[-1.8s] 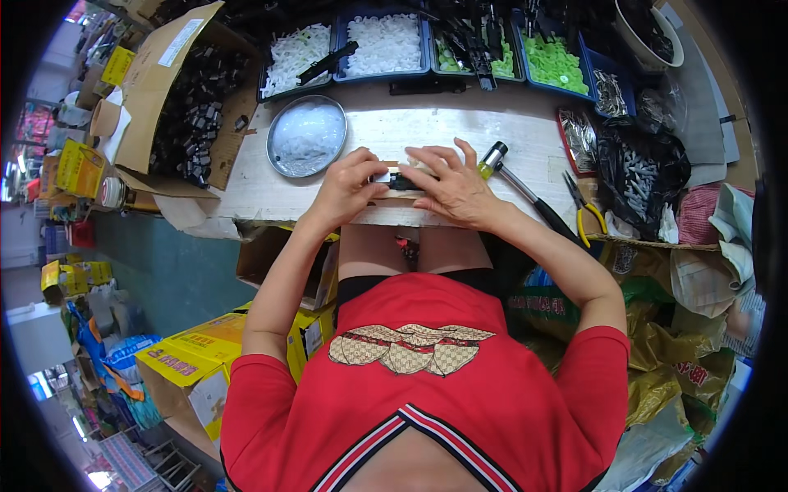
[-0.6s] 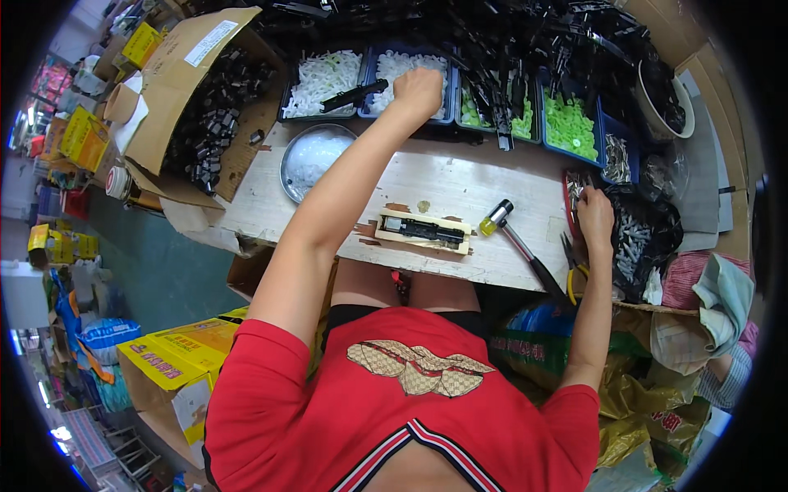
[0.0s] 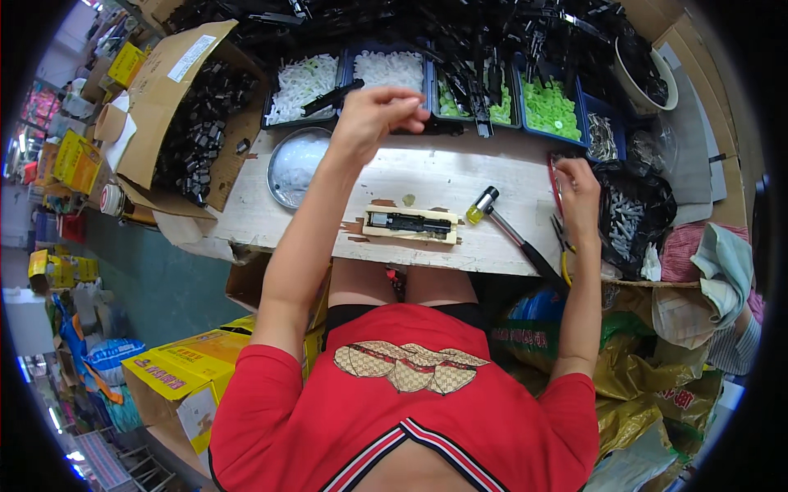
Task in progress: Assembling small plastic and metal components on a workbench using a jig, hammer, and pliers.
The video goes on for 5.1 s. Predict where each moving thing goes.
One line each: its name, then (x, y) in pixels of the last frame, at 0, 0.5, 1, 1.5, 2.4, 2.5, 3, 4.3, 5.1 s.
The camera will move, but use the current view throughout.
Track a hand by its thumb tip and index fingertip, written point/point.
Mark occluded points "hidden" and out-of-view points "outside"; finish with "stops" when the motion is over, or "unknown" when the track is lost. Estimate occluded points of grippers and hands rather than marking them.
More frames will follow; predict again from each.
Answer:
small white plastic roller: hidden (405, 197) (399, 206) (392, 211) hidden hidden hidden hidden hidden
thin metal pin: hidden (415, 197) (405, 203) (396, 209) hidden hidden hidden hidden hidden
thin metal pin: hidden hidden hidden hidden hidden (456, 190) hidden (399, 213) hidden
left hand: (416, 102)/(420, 99) (393, 192)/(399, 182) (393, 210)/(399, 196) (394, 220)/(399, 205) (398, 219)/(394, 205) (409, 193)/(405, 181) (441, 111)/(447, 114) (393, 219)/(392, 213) (395, 224)/(398, 208)
right hand: (560, 174)/(559, 169) (423, 201)/(422, 192) (404, 207)/(403, 201) (405, 214)/(405, 209) (434, 208)/(431, 203) (461, 199)/(461, 194) unknown

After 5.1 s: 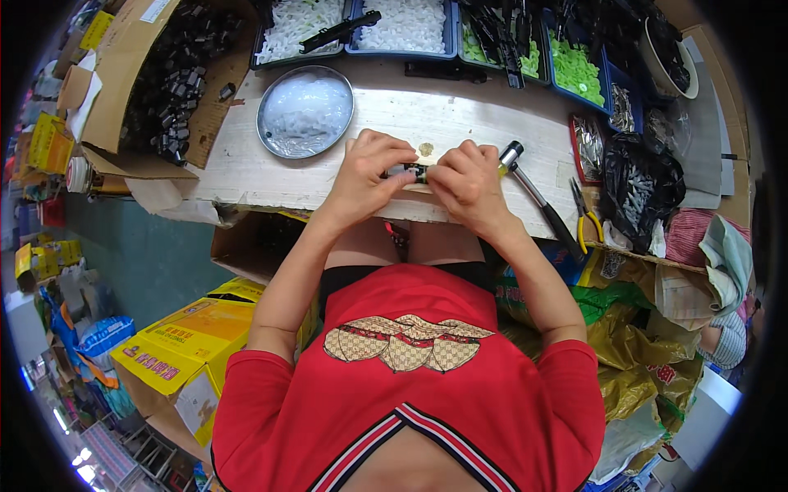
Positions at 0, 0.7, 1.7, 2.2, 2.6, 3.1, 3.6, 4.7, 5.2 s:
small green plastic roller: hidden hidden hidden hidden (520, 129) (444, 170) (440, 173) (435, 171) (423, 177)
thin metal pin: hidden hidden hidden hidden (560, 153) (455, 160) (444, 162) hidden hidden
left hand: (410, 178)/(414, 161) (403, 184)/(409, 167) (550, 71)/(550, 72) (574, 80)/(566, 68) (516, 118)/(520, 118) (434, 171)/(439, 158) (434, 178)/(434, 168) (426, 176)/(430, 167) (415, 184)/(415, 177)
right hand: (434, 181)/(433, 175) (460, 183)/(460, 174) (586, 159)/(586, 157) (585, 156)/(586, 154) (567, 151)/(565, 150) (469, 149)/(461, 154) (452, 148)/(445, 154) (451, 177)/(452, 171) (439, 184)/(440, 180)

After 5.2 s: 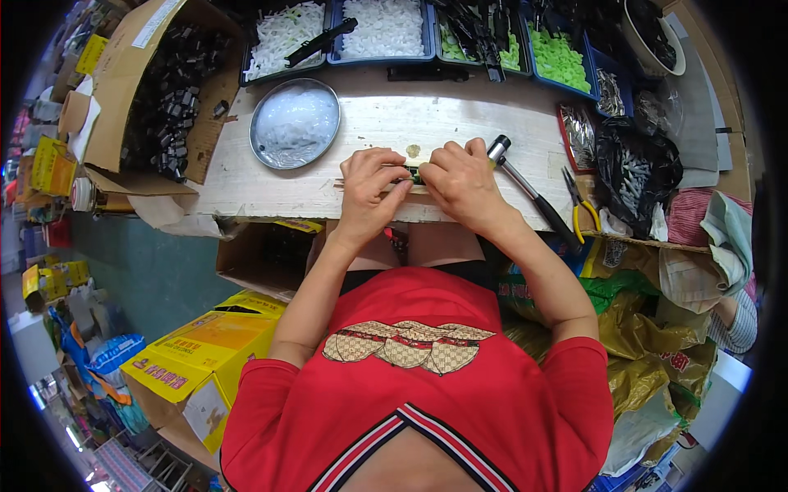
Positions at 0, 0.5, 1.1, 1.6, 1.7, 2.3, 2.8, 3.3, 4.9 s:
white plastic plunger rod: hidden hidden hidden hidden hidden hidden (248, 29) hidden (392, 145)
gray plastic cylinder: hidden hidden hidden hidden hidden hidden (629, 147) (591, 134) (417, 151)
left hand: (405, 183)/(404, 176) (406, 180)/(406, 173) (414, 179)/(414, 171) (287, 67)/(285, 64) (264, 50)/(265, 46) (265, 12)/(265, 9) (237, 34)/(241, 28) (327, 122)/(330, 120) (375, 134)/(378, 131)
right hand: (429, 181)/(429, 177) (418, 182)/(417, 171) (624, 170)/(625, 165) (616, 149)/(630, 148) (615, 146)/(628, 144) (624, 155)/(631, 156) (629, 153)/(635, 153) (593, 139)/(596, 129) (431, 164)/(433, 155)

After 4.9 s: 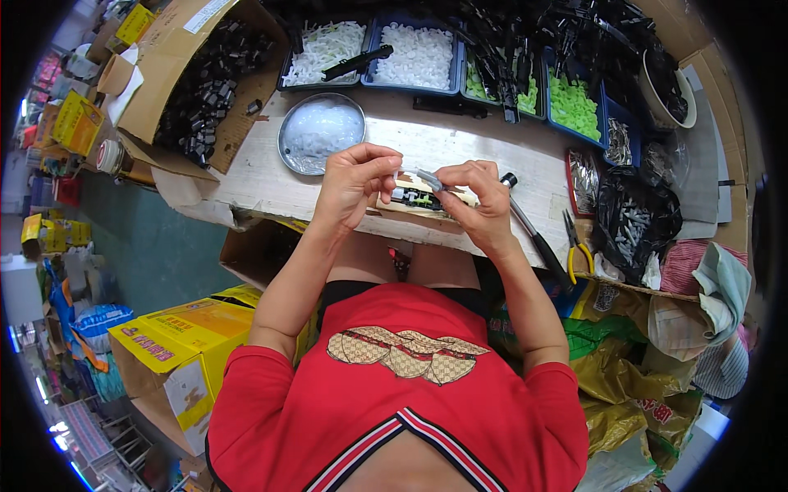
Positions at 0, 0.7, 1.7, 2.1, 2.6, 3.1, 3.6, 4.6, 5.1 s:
flat black plastic cover: hidden hidden hidden hidden hidden hidden hidden (567, 104) (471, 158)
white plastic plunger rod: (408, 171) (414, 192) (423, 196) hidden hidden hidden hidden hidden hidden
gray plastic cylinder: (430, 180) (452, 200) (446, 201) stops
left hand: (394, 159)/(397, 157) (410, 199)/(410, 181) (421, 208)/(422, 204) (419, 206)/(421, 205) (420, 208)/(422, 206) (421, 206)/(424, 203) (415, 211)/(423, 206) (424, 213)/(431, 208) (410, 200)/(413, 185)
right hand: (441, 193)/(443, 185) (465, 209)/(467, 197) (464, 214)/(460, 202) (471, 218)/(460, 207) (471, 220)/(460, 211) (473, 218)/(461, 210) (478, 209)/(467, 204) (572, 128)/(564, 114) (484, 180)/(488, 169)

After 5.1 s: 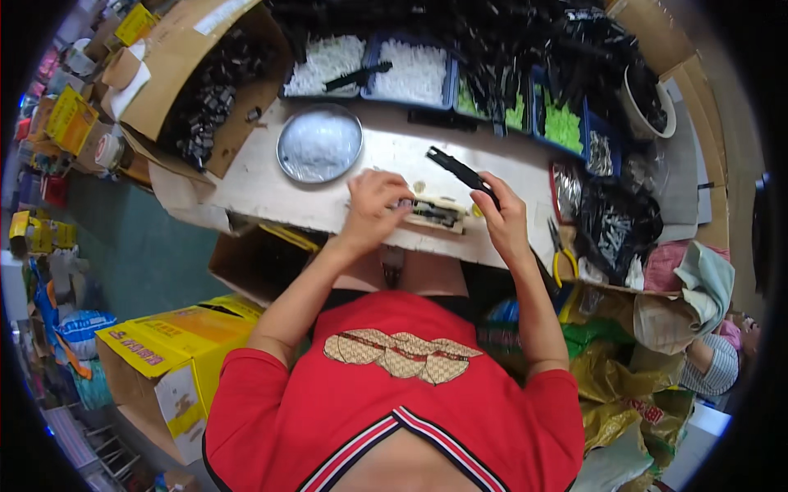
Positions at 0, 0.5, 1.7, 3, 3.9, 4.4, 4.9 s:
yellow-faced hammer: (517, 239) (517, 239) (476, 228) (459, 203) (518, 222) (518, 232) (518, 232)
long black plastic housing: (428, 213) (411, 216) (430, 218) (425, 219) (442, 217) (394, 173) (424, 197)
flat black plastic cover: (463, 173) (412, 211) (429, 213) (426, 214) (442, 213) (397, 170) (426, 194)
left hand: (404, 213)/(408, 198) (389, 217)/(395, 189) (386, 214)/(423, 214) (399, 232)/(414, 212) (419, 217)/(439, 203) (409, 165)/(411, 155) (446, 192)/(448, 166)
right hand: (475, 194)/(479, 183) (435, 226)/(438, 207) (471, 231)/(476, 223) (438, 186)/(446, 190) (522, 219)/(522, 210) (557, 250)/(564, 241) (553, 244)/(561, 238)

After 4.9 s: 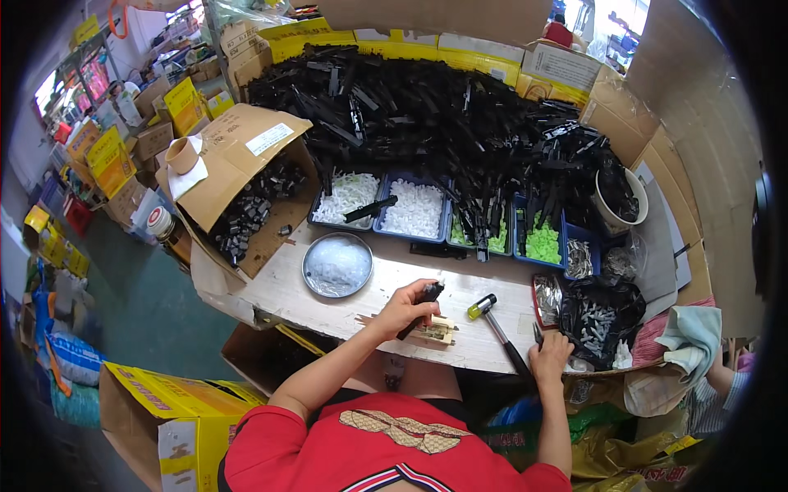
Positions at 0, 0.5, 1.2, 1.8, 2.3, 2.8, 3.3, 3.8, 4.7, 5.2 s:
yellow-handled pliers: (540, 343) (454, 332) (435, 322) (430, 332) (432, 347) (537, 341) stops
long black plastic housing: (419, 310) (421, 317) (391, 325) (391, 324) (371, 364) hidden hidden hidden hidden hidden
long black plastic housing: (371, 209) (371, 209) (371, 209) (371, 209) (371, 209) (371, 209) (369, 208) (419, 301) (409, 322) (423, 325)
flat black plastic cover: (421, 307) (423, 315) (393, 323) (393, 320) (372, 362) hidden hidden hidden hidden hidden
small black and metal clip: (284, 230) (284, 230) (284, 230) (284, 230) (284, 230) (284, 230) (292, 229) (279, 258) (347, 294) (396, 317)
left hand: (437, 306)/(440, 284) (445, 310)/(442, 285) (406, 303)/(412, 295) (404, 318)/(406, 313) (386, 342)/(397, 351) (292, 294)/(286, 292) (297, 233)/(290, 227) (285, 260)/(281, 248) (396, 311)/(391, 309) (396, 311)/(396, 308)
right hand: (539, 344)/(546, 338) (458, 321)/(451, 315) (433, 334)/(431, 331) (428, 345)/(433, 338) (437, 357)/(441, 346) (535, 345)/(547, 344) (383, 219)/(369, 212) (433, 313)/(412, 295) (420, 318)/(415, 310) (461, 304)/(458, 298)

